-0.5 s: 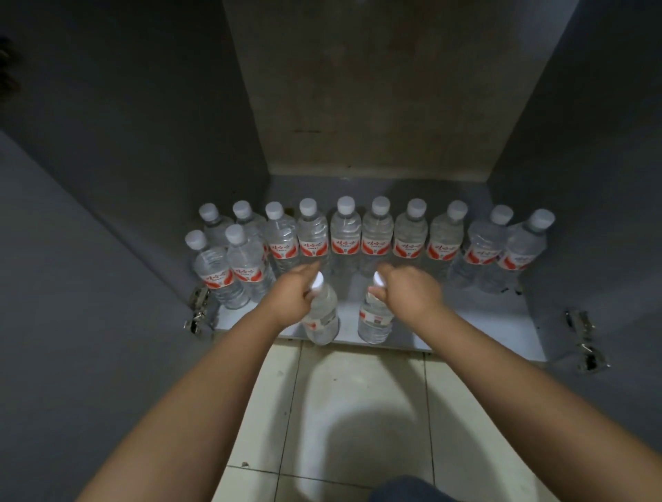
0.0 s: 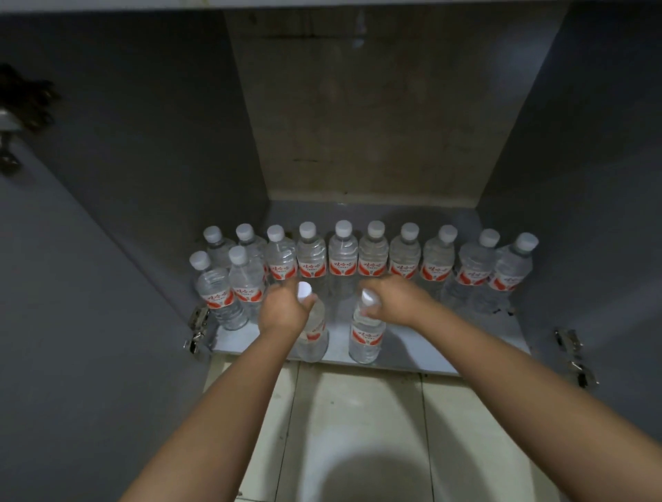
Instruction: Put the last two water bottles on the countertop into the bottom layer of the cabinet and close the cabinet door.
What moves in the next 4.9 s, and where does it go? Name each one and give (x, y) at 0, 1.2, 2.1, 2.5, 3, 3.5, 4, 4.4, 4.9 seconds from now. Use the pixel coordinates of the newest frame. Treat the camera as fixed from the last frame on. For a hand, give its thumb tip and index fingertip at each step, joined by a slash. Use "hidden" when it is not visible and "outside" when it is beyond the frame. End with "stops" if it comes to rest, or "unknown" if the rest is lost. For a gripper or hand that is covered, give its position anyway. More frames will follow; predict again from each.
clear water bottle with red label and white cap: (310, 326) (312, 325) (280, 293) (276, 287) (276, 273) stops
clear water bottle with red label and white cap: (366, 329) (363, 326) (311, 293) (307, 284) (313, 275) stops
grey cabinet door: (626, 362) (626, 362) (626, 362) (626, 362) (626, 362) (626, 362) outside outside outside
left hand: (311, 292)/(295, 279) (308, 297)/(306, 270) (272, 265)/(276, 258) (268, 290)/(275, 256) (242, 370)/(257, 310) unknown
right hand: (364, 310)/(361, 290) (353, 297)/(370, 297) (306, 268)/(308, 256) (318, 292)/(309, 259) (360, 375)/(365, 320) unknown

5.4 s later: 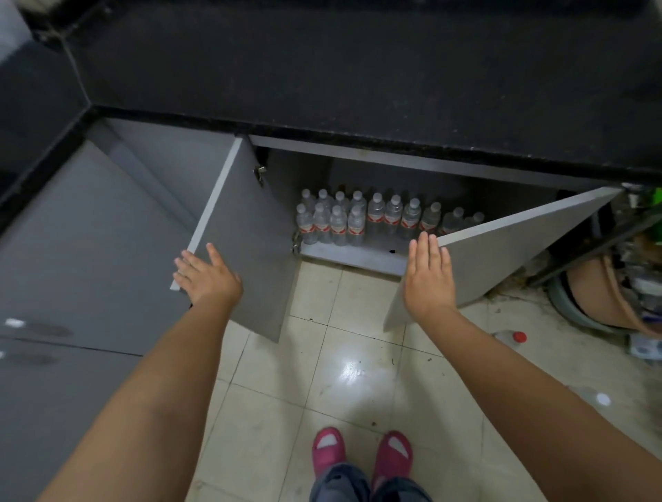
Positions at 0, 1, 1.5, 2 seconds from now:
grey cabinet door: (496, 259) (496, 249) (490, 238) (489, 235)
grey cabinet door: (243, 238) (300, 216) (317, 208) (330, 190)
left hand: (233, 273)/(205, 245) (354, 236)/(348, 205) (389, 203)/(373, 201) (408, 193)/(404, 155)
right hand: (410, 270)/(414, 231) (411, 253)/(409, 231) (427, 221)/(422, 197) (458, 182)/(459, 155)

